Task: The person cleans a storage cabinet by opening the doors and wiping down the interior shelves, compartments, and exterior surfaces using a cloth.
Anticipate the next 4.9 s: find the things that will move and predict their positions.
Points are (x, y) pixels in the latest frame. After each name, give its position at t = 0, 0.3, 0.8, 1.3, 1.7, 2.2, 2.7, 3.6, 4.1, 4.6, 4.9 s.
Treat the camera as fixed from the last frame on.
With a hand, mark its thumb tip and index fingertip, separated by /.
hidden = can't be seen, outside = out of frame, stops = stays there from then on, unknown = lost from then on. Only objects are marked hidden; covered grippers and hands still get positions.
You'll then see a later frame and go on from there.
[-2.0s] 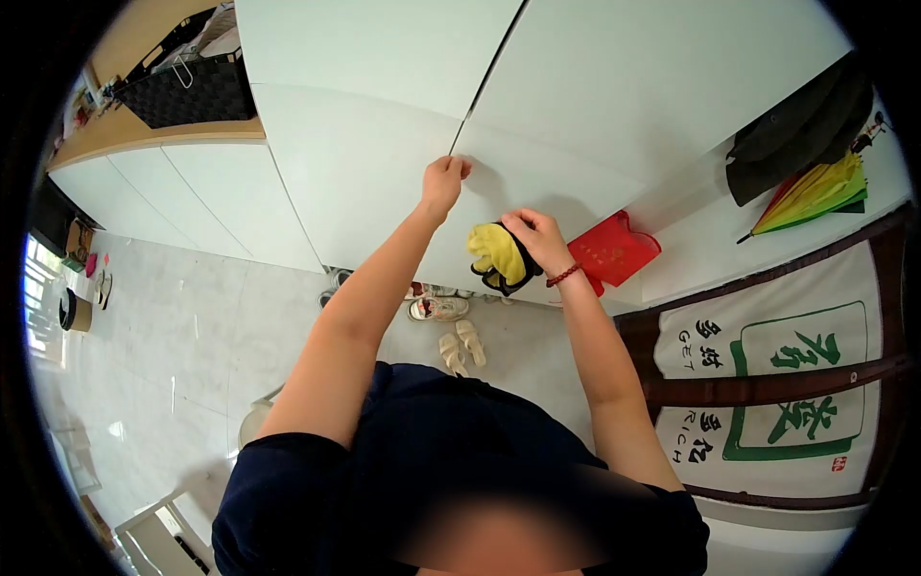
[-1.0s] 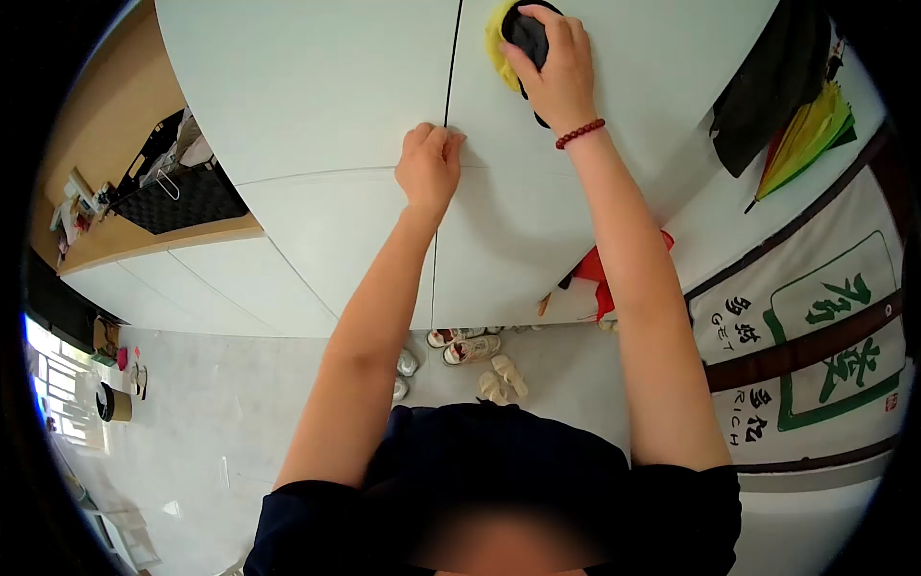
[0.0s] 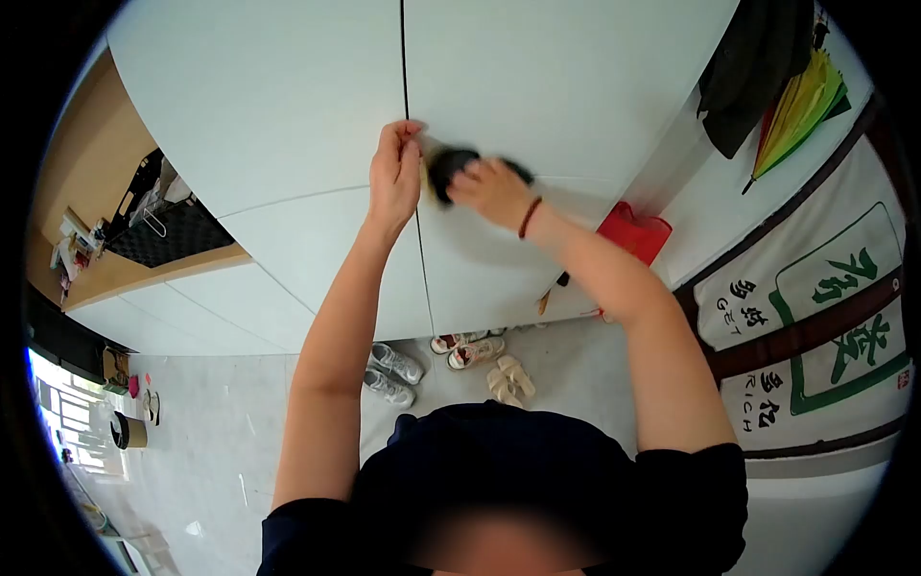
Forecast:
yellow and dark gray cleaning cloth: (463, 173) (513, 14) outside outside (187, 81) hidden hidden hidden outside hidden hidden
left hand: (414, 144)/(420, 128) (417, 145)/(418, 133) (415, 39)/outside (447, 24)/outside (449, 26)/outside (436, 35)/outside (446, 29)/outside unknown
right hand: (466, 195)/(459, 192) (522, 3)/outside outside outside (216, 84)/(208, 76) unknown

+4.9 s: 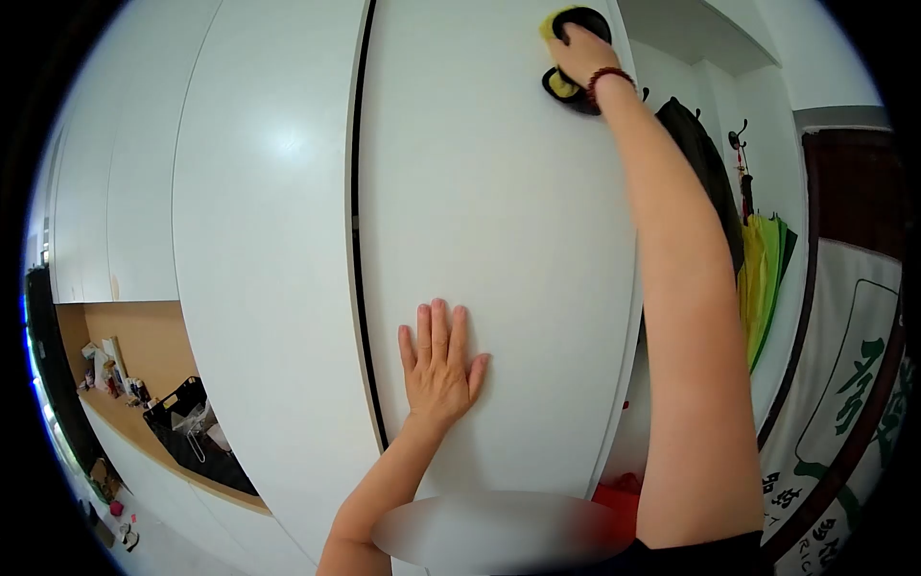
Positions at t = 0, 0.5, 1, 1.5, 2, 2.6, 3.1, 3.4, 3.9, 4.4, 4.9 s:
yellow and dark gray cleaning cloth: (574, 55) (579, 156) (586, 399) (569, 419) (537, 441) (430, 527) (400, 515) (494, 527) (641, 452) (744, 496) (778, 434)
tall white cabinet door: (271, 259) (271, 259) (282, 339) (289, 376) (297, 438) (309, 432) (309, 432) (309, 432) (309, 432) (309, 432) hidden
left hand: (481, 355)/(456, 310) (471, 354)/(455, 313) (419, 405)/(396, 373) (416, 419)/(363, 392) (391, 434)/(359, 398) (364, 558)/(357, 544) (366, 556)/(361, 541) (410, 556)/(407, 541) (575, 518)/(569, 502) (709, 499)/(704, 491) (751, 422)/(753, 426)
right hand: (553, 40)/(560, 34) (561, 124)/(572, 112) (596, 414)/(592, 407) (559, 443)/(561, 429) (528, 464)/(530, 450) (431, 532)/(432, 533) (415, 521)/(412, 519) (509, 532)/(498, 532) (640, 460)/(643, 450) (760, 482)/(751, 480) (784, 424)/(783, 424)

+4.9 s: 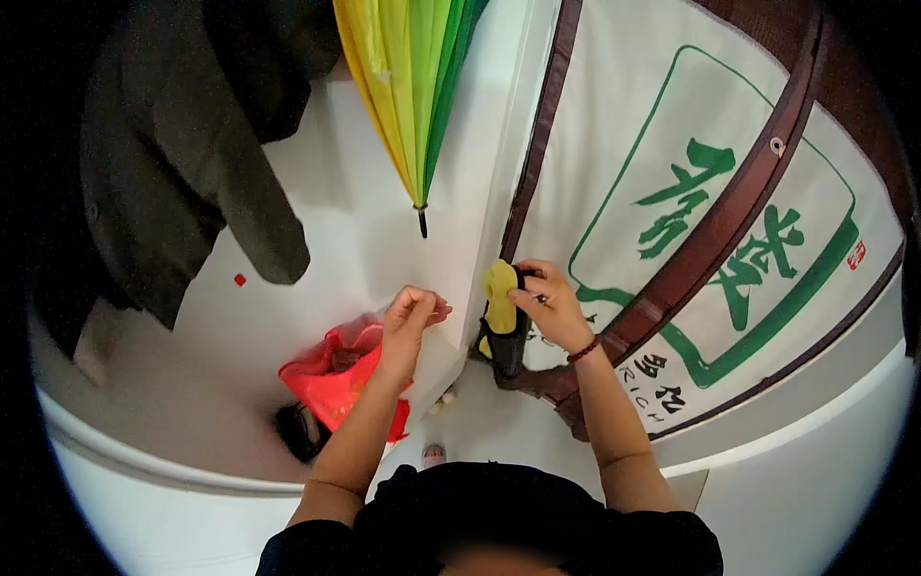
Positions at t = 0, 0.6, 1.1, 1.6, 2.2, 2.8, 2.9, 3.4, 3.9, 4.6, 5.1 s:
yellow and dark gray cleaning cloth: (504, 314) (552, 70) (535, 33) (515, 129) (530, 16) (531, 26) (531, 55) (526, 77) (493, 167) (484, 182) (458, 258)
left hand: (429, 297)/(437, 304) (522, 122)/(507, 83) (496, 111)/(474, 87) (506, 120)/(479, 95) (510, 126)/(476, 100) (506, 125)/(480, 98) (503, 128)/(476, 100) (457, 186)/(449, 186) (454, 247)/(453, 246) (449, 272)/(446, 268) (469, 258)/(462, 251)
right hand: (514, 295)/(515, 290) (567, 40)/(568, 22) outside (507, 124)/(509, 98) outside outside (527, 31)/(526, 14) (483, 71)/(483, 62) (475, 177)/(466, 160) (475, 187)/(466, 178) (460, 241)/(467, 243)

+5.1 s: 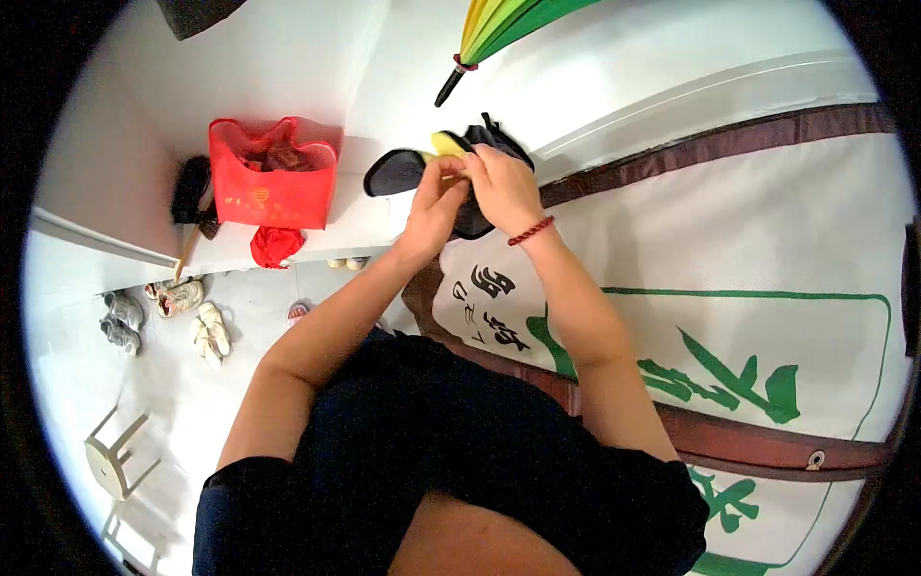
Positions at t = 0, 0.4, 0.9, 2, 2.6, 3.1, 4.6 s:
yellow and dark gray cleaning cloth: (449, 170) (500, 128) (531, 117) (491, 138) (472, 136) (501, 115) (472, 133)
left hand: (463, 183)/(464, 166) (523, 140)/(533, 119) (559, 145)/(568, 110) (506, 169)/(501, 148) (482, 155)/(485, 152) (513, 139)/(512, 126) (493, 124)/(484, 117)
right hand: (469, 155)/(477, 164) (646, 104)/(630, 69) (645, 74)/(628, 41) (645, 75)/(634, 48) (646, 80)/(629, 56) (592, 106)/(579, 61) (573, 98)/(562, 71)

